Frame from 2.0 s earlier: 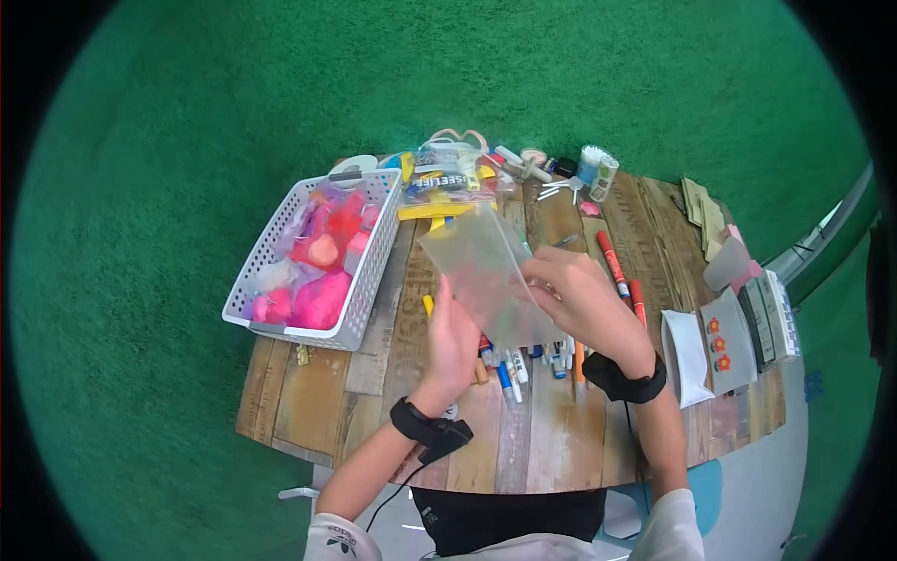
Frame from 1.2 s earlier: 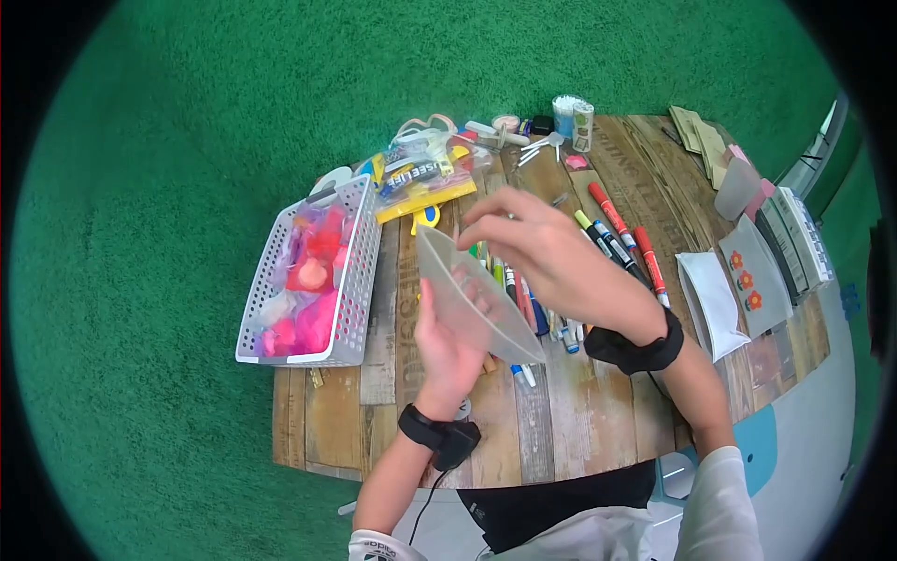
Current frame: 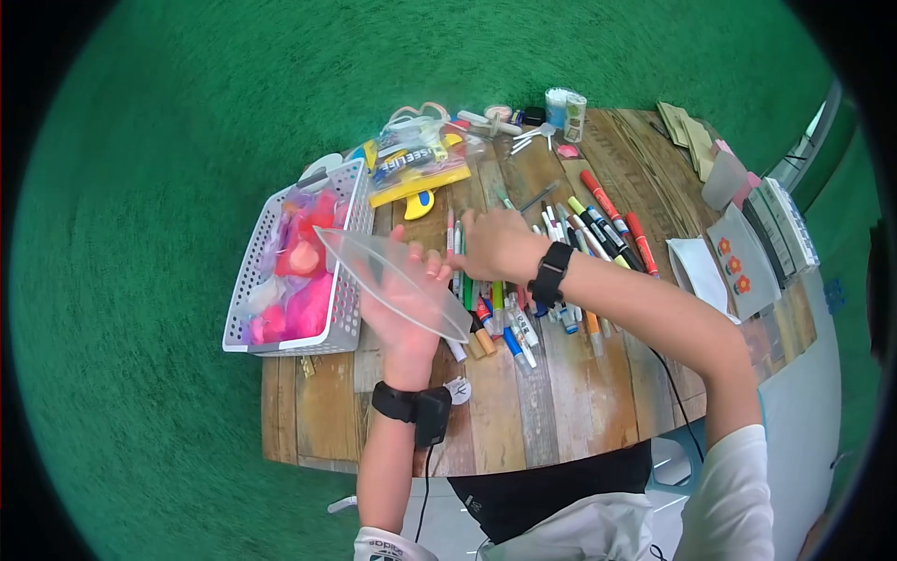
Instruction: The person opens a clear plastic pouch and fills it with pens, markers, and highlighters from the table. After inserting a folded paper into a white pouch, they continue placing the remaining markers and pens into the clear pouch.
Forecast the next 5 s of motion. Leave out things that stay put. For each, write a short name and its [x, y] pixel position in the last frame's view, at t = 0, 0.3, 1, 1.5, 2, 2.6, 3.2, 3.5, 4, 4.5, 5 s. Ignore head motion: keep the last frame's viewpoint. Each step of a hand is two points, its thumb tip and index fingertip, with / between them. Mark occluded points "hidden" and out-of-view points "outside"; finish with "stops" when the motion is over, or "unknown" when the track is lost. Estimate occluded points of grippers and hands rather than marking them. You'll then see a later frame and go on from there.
clear plastic pouch: [395, 283] [391, 278] [404, 274] [412, 277] [413, 281] [411, 280] [414, 280] [413, 280] [416, 278] [417, 278] [423, 272]
bunch of assorted pens: [469, 273] [481, 259] [500, 207] [545, 166] [520, 201] [524, 202] [532, 215] [533, 211] [543, 205] [549, 197] [526, 209]
gray and white pen: hidden hidden hidden hidden hidden hidden [500, 264] [471, 393] stops
left hand: [354, 258]/[399, 226] [354, 258]/[394, 227] [359, 257]/[402, 232] [371, 259]/[411, 235] [379, 259]/[420, 240] [385, 256]/[422, 238] [386, 255]/[420, 238] [383, 256]/[421, 239] [381, 257]/[423, 243] [380, 257]/[421, 242] [375, 262]/[408, 242]
right hand: [446, 269]/[478, 228] [456, 274]/[475, 230] [491, 212]/[497, 162] [534, 158]/[523, 154] [509, 200]/[510, 183] [509, 188]/[504, 186] [515, 201]/[521, 196] [516, 201]/[523, 198] [523, 190]/[535, 200] [522, 178]/[538, 190] [504, 214]/[525, 211]

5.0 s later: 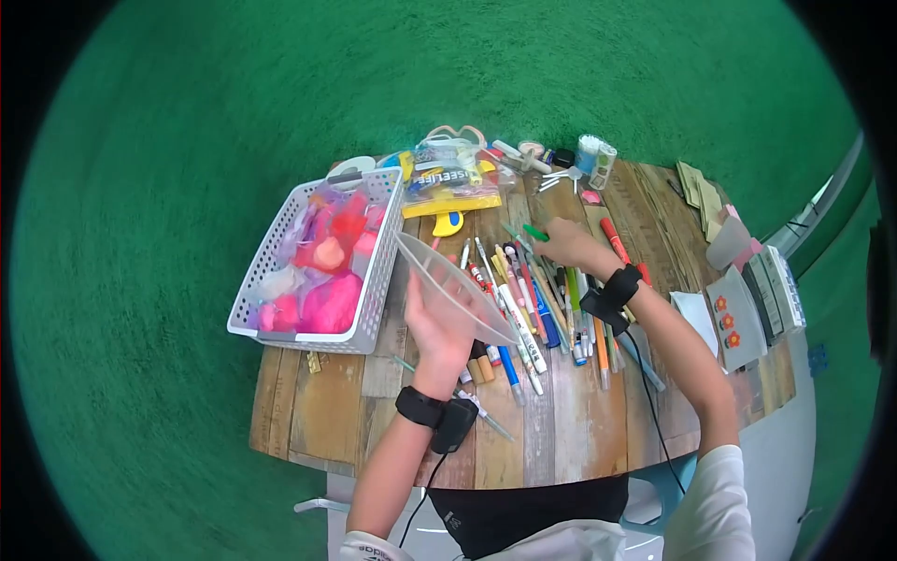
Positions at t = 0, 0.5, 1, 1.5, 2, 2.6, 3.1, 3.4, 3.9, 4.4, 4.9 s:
clear plastic pouch: [454, 289] [448, 286] [445, 286] [418, 281] [416, 283] [372, 433] [377, 436] stops
bunch of assorted pens: [552, 245] [539, 248] [539, 252] [525, 229] [485, 247] [466, 239] [438, 237] [431, 243] [447, 295] [496, 407] [443, 390]
gray and white pen: [484, 414] [484, 414] [484, 414] [484, 414] [484, 414] [484, 414] [484, 414] [484, 414] [484, 414] [468, 378] hidden
left hand: [410, 271]/[444, 257] [404, 269]/[440, 252] [402, 268]/[440, 254] [383, 264]/[420, 247] [390, 262]/[424, 244] [337, 404]/[373, 380] [349, 410]/[382, 392] stops
right hand: [531, 247]/[550, 247] [521, 249]/[537, 250] [521, 262]/[538, 259] [502, 217]/[517, 231] [474, 253]/[488, 253] [452, 247]/[463, 241] [430, 250]/[436, 244] [418, 251]/[431, 248] [442, 317]/[460, 312] [505, 425]/[513, 405] [448, 403]/[454, 384]

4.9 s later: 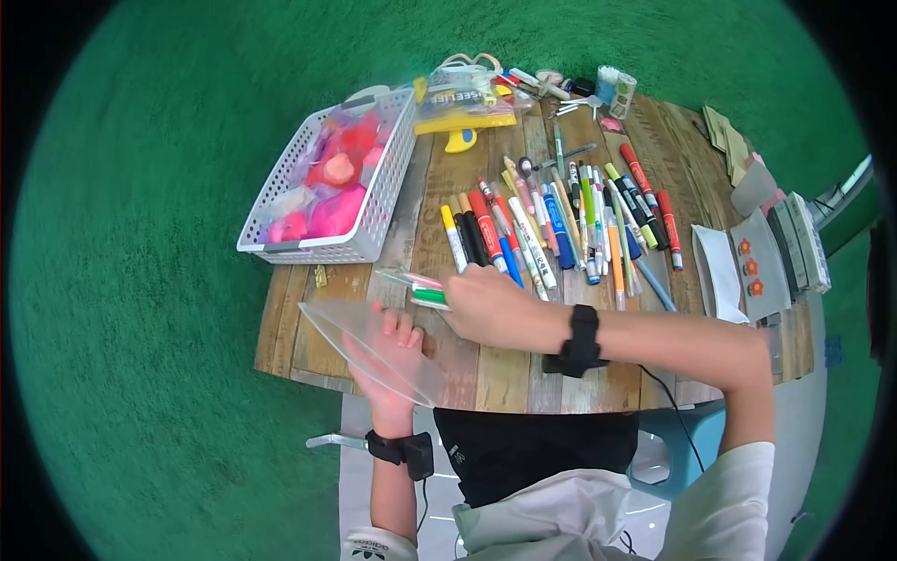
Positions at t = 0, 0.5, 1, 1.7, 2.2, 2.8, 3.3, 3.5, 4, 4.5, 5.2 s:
bunch of assorted pens: [446, 299] [449, 300] [598, 176] [590, 138] [592, 142] [660, 118] [750, 214] [767, 236] [736, 258] [735, 245] [751, 254]
right hand: [450, 312]/[458, 294] [442, 316]/[449, 302] [573, 157]/[575, 167] [568, 144]/[586, 146] [571, 139]/[584, 153] [645, 88]/[649, 98] [748, 179]/[745, 187] [753, 215]/[755, 222] [700, 240]/[720, 245] [723, 218]/[731, 223] [715, 226]/[738, 229]

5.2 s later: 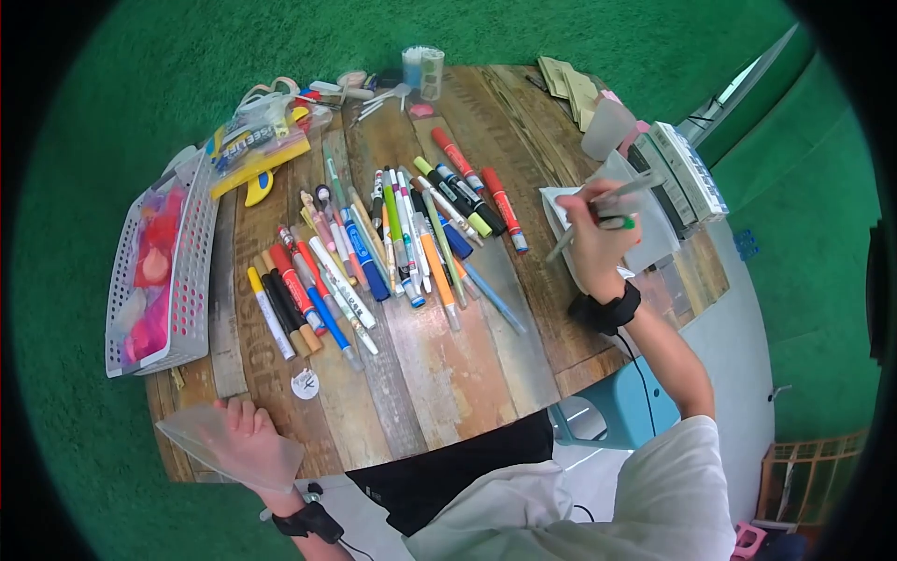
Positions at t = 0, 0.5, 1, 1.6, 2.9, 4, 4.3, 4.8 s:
clear plastic pouch: [231, 443] [234, 438] [252, 429] [264, 423] [263, 428] [264, 434] stops
bunch of assorted pens: [605, 215] [603, 227] [603, 239] [586, 233] [569, 242] [448, 214] [442, 183] [384, 213]
left hand: [207, 423]/[218, 402] [201, 426]/[219, 396] [216, 419]/[237, 380] [230, 409]/[252, 378] [228, 410]/[254, 381] [231, 412]/[253, 392] stops
right hand: [550, 196]/[582, 190] [554, 222]/[569, 211] [562, 233]/[582, 225] [548, 239]/[557, 244] [530, 254]/[538, 261] [438, 237]/[461, 224] [427, 201]/[442, 204] [375, 242]/[409, 231]

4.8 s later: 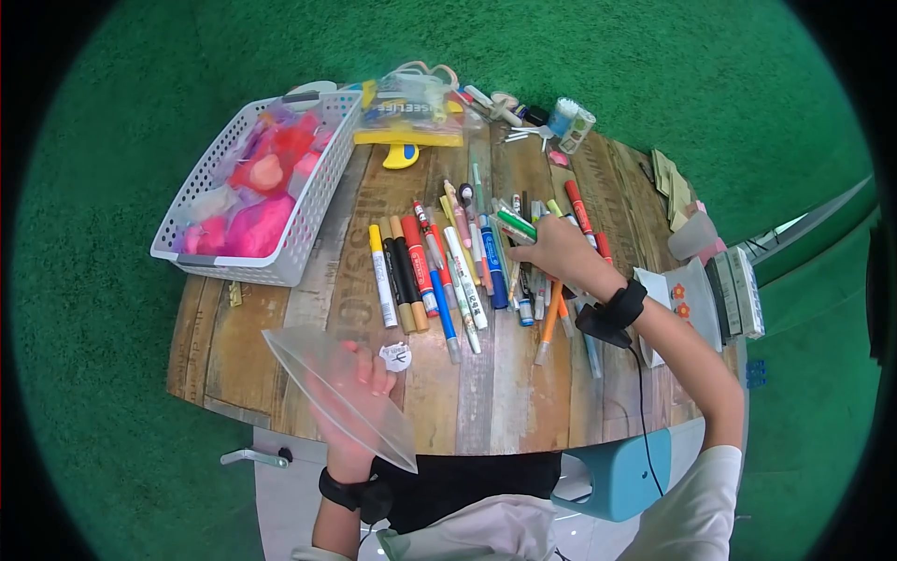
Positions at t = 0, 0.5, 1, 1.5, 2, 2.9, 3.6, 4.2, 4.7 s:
bunch of assorted pens: [530, 236] [554, 230] [506, 220] [489, 217] [468, 218] [576, 198] [511, 221] [485, 230] [484, 238]
right hand: [514, 257]/[541, 259] [541, 243]/[557, 258] [487, 243]/[493, 246] [484, 234]/[501, 237] [463, 238]/[482, 243] [553, 206]/[553, 207] [509, 240]/[519, 239] [492, 247]/[503, 239] [496, 256]/[502, 244]

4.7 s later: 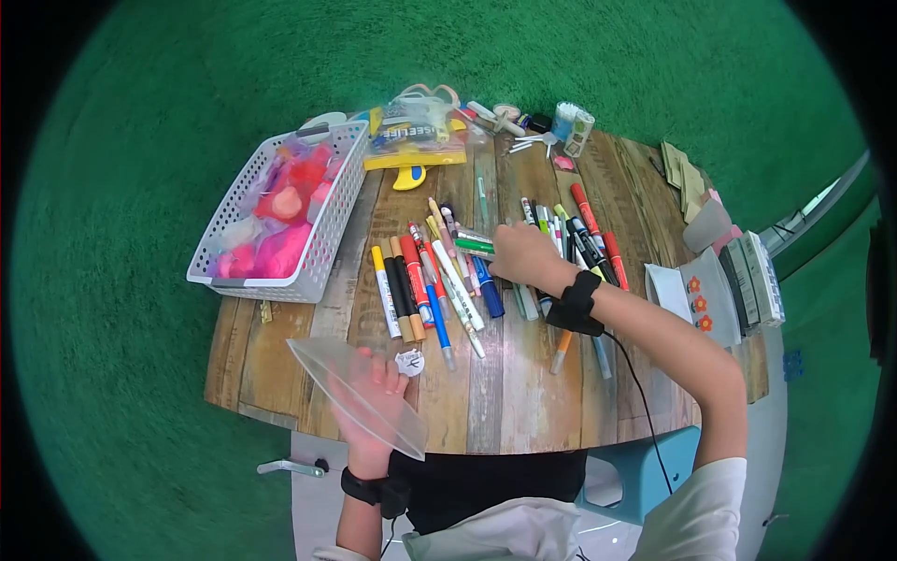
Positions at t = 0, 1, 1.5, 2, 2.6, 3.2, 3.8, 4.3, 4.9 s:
bunch of assorted pens: [488, 248] [496, 252] [500, 176] [483, 179] [582, 170] [568, 207] [616, 151] [618, 235] [556, 291]
right hand: [500, 264]/[506, 252] [499, 274]/[514, 266] [483, 187]/[497, 200] [470, 194]/[484, 190] [564, 176]/[571, 179] [554, 223]/[573, 211] [590, 156]/[592, 156] [591, 261]/[609, 229] [522, 321]/[524, 285]

